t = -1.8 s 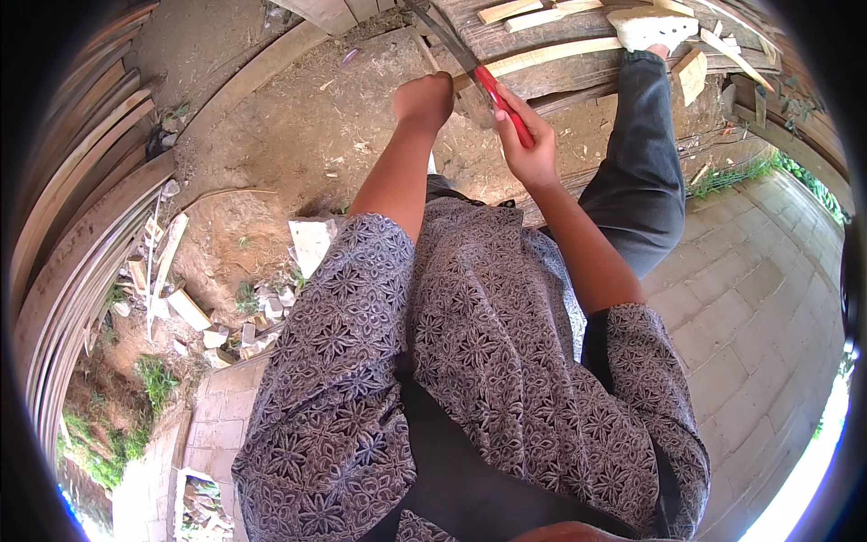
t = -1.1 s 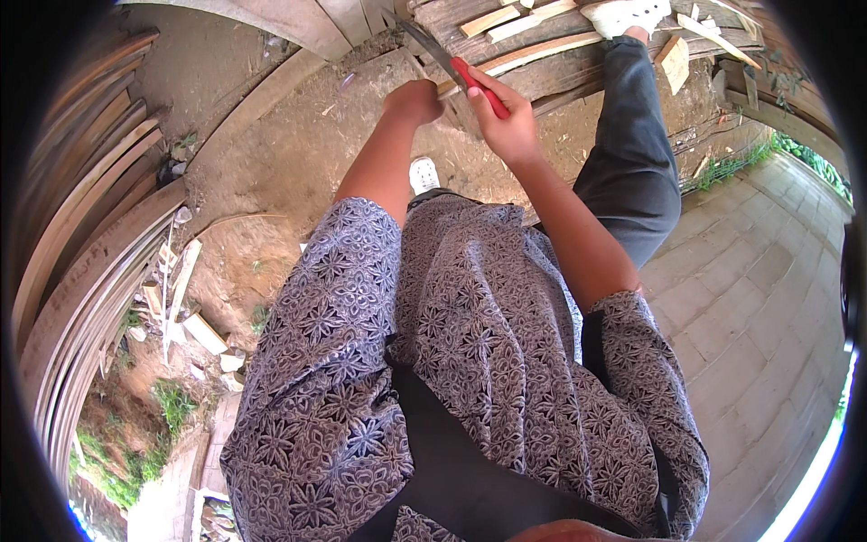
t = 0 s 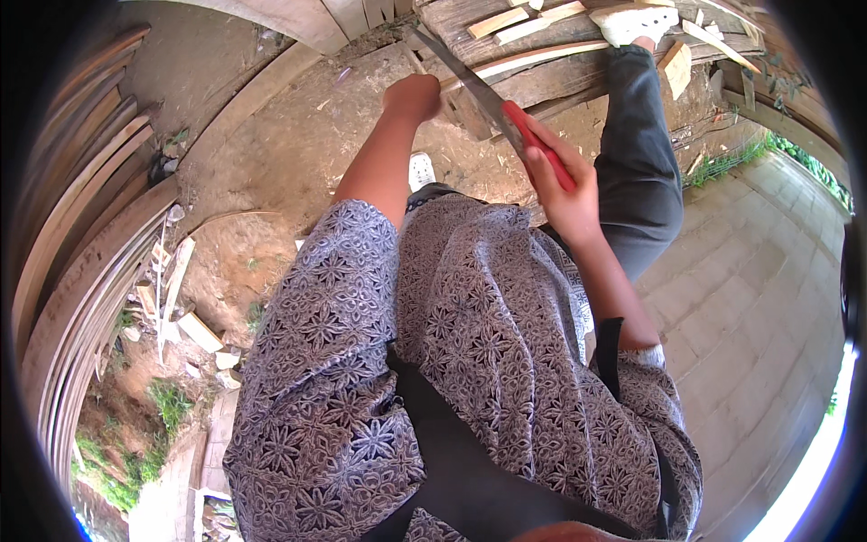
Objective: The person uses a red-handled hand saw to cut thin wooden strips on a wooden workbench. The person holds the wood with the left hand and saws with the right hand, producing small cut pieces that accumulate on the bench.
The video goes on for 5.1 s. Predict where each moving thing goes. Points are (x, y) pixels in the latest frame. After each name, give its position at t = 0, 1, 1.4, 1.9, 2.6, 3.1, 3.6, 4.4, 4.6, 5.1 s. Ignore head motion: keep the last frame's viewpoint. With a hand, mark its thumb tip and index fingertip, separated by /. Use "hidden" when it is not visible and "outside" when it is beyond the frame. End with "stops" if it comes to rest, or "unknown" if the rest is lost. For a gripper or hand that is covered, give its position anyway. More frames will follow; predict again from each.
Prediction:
red-handled hand saw: (497, 108) (471, 81) (475, 88) (500, 112) (522, 142) (472, 86) (465, 75) (622, 139) (692, 177) (703, 251)
long thin wooden strip: (526, 58) (526, 59) (526, 59) (529, 60) (523, 59) (527, 57) (526, 56) (553, 50) stops
short wooden piece: hidden hidden hidden hidden hidden hidden hidden (432, 102) (478, 76) (446, 52)
left hand: (432, 97)/(426, 94) (434, 105)/(431, 102) (433, 104)/(430, 102) (438, 104)/(430, 101) (436, 104)/(433, 100) (430, 97)/(428, 94) (429, 94)/(428, 94) (449, 110)/(430, 101) (484, 91)/(465, 82) (464, 70)/(448, 58)
right hand: (530, 152)/(530, 125) (497, 104)/(494, 79) (511, 124)/(509, 95) (536, 151)/(533, 124) (567, 199)/(563, 168) (504, 125)/(505, 102) (492, 110)/(493, 86) (671, 263)/(673, 215) (710, 293)/(719, 252) (689, 353)/(704, 321)

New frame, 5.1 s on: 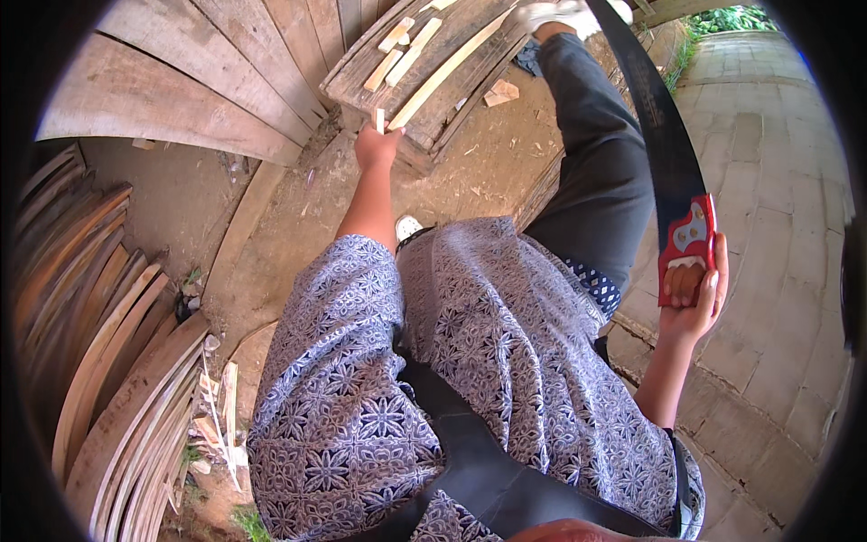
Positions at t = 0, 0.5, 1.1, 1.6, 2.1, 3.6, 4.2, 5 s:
red-handled hand saw: (672, 163) (642, 167) (616, 183) (601, 191) hidden hidden hidden hidden
short wooden piece: (379, 123) (374, 159) (340, 175) (371, 166) (385, 138) (385, 126) (390, 118) (395, 119)
left hand: (400, 131)/(384, 128) (374, 146)/(378, 142) (350, 177)/(355, 178) (382, 169)/(377, 177) (386, 159)/(373, 142) (383, 146)/(359, 136) (373, 136)/(368, 133) (374, 140)/(374, 137)
right hand: (716, 271)/(716, 231) (676, 223)/(674, 204) (603, 227)/(603, 229) (612, 182)/(606, 177) (625, 215)/(620, 214) (641, 210)/(632, 205) unknown

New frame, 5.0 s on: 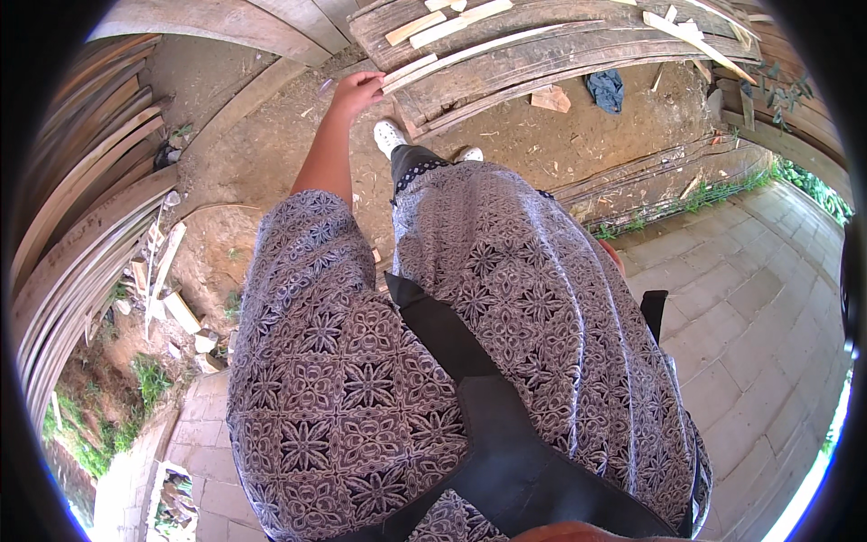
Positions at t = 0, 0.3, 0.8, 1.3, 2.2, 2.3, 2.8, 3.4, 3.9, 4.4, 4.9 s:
long thin wooden strip: (469, 53) (469, 53) (469, 53) (469, 53) (469, 53) (465, 56) (461, 64) (494, 68) (506, 70) (515, 71) (533, 72)
short wooden piece: (409, 69) (408, 68) (413, 69) (415, 68) (408, 69) (404, 71) (391, 86) (432, 80) (443, 82) (451, 81) (468, 75)
left hand: (381, 79)/(384, 76) (380, 78)/(384, 75) (387, 78)/(389, 73) (386, 81)/(391, 74) (393, 93)/(385, 75) (387, 96)/(378, 76) (371, 115)/(373, 92) (406, 106)/(411, 80) (420, 109)/(421, 82) (430, 104)/(429, 85) (440, 97)/(445, 76)

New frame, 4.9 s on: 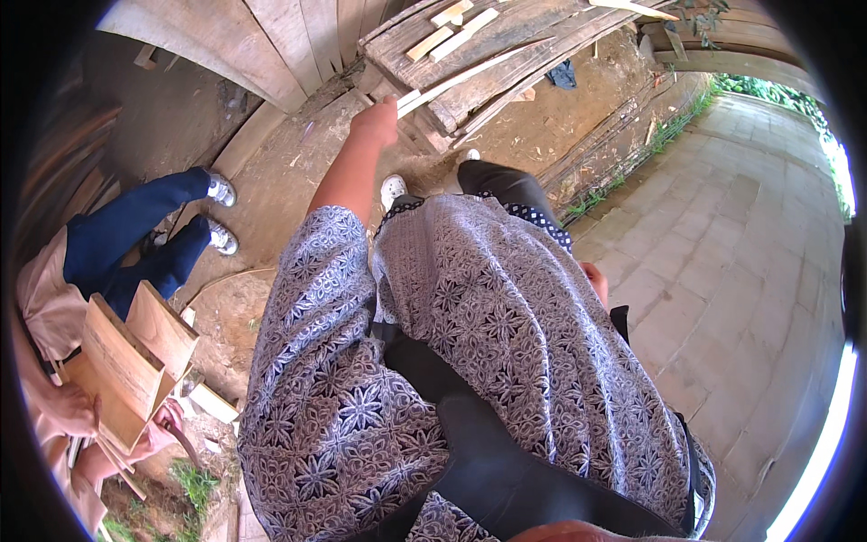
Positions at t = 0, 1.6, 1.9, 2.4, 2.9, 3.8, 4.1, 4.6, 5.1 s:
red-handled hand saw: hidden (506, 135) (506, 139) (487, 144) (477, 147) (472, 158) (480, 161) (489, 163) (482, 161)
long thin wooden strip: (463, 76) (454, 85) (453, 88) (447, 91) (440, 96) (431, 104) stops
short wooden piece: (405, 100) (400, 112) (393, 118) (387, 124) (383, 128) (379, 139) (380, 142) (378, 140) (375, 135)
left hand: (386, 129)/(385, 108) (386, 142)/(378, 123) (375, 145)/(370, 132) (374, 152)/(366, 135) (373, 157)/(370, 131) (383, 131)/(377, 138) (380, 142)/(374, 144) (380, 143)/(371, 137) (378, 145)/(368, 134)
right hand: (579, 262)/(575, 264) (588, 199)/(573, 190) (573, 211)/(562, 202) (540, 204)/(531, 199) (536, 198)/(523, 201) (536, 206)/(521, 210) (551, 204)/(535, 207) (552, 215)/(540, 214) (542, 210)/(530, 211)

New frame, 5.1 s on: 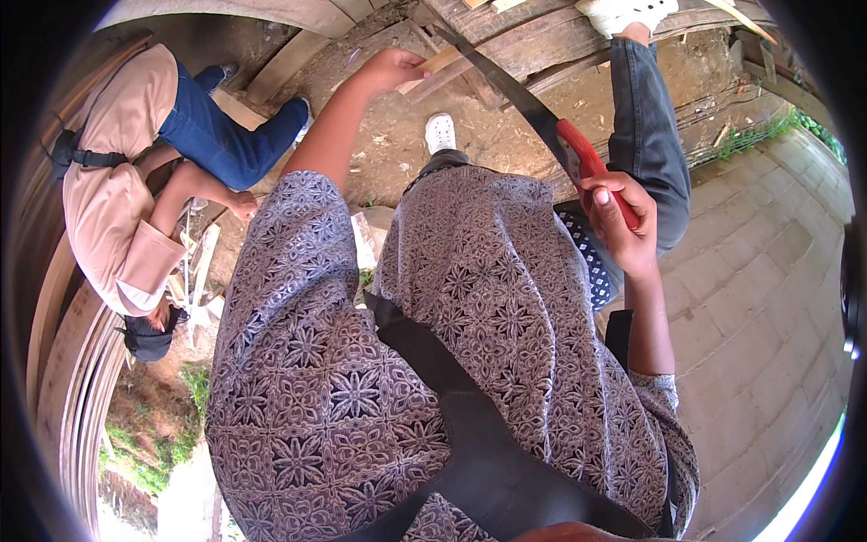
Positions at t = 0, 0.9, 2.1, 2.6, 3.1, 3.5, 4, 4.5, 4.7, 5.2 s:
red-handled hand saw: (545, 123) (543, 121) (546, 127) (536, 97) (499, 78) (520, 116) (535, 110) (523, 104) (524, 105) (531, 117)
right hand: (596, 193)/(583, 190) (588, 190)/(578, 187) (596, 204)/(584, 204) (585, 163)/(574, 161) (529, 123)/(521, 123) (561, 192)/(554, 189) (577, 180)/(566, 177) (563, 170)/(554, 167) (564, 170)/(556, 169) (574, 194)/(567, 193)

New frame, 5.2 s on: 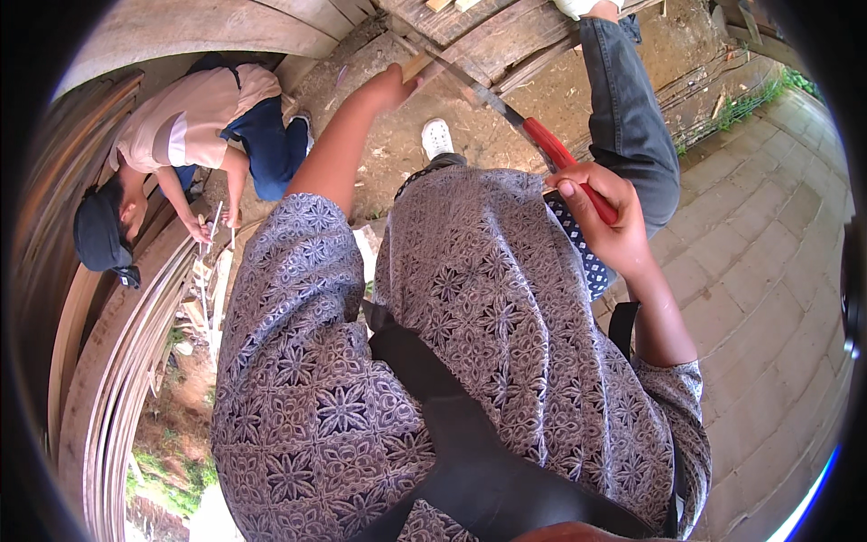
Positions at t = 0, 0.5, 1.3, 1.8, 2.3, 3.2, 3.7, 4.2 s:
red-handled hand saw: (507, 112) (513, 115) (527, 115) (526, 116) (524, 118) (495, 104) (492, 100) (478, 96)
short wooden piece: (413, 66) (409, 69) (412, 66) (412, 64) (413, 65) (390, 64) stops
left hand: (422, 82)/(395, 79) (406, 77)/(398, 74) (408, 73)/(401, 69) (407, 74)/(399, 71) (407, 75)/(398, 70) (400, 57)/(382, 78) stops
right hand: (560, 185)/(554, 184) (566, 177)/(558, 177) (586, 179)/(577, 179) (584, 185)/(574, 183) (580, 189)/(569, 186) (546, 169)/(538, 168) (538, 159)/(530, 157) (520, 153)/(513, 151)

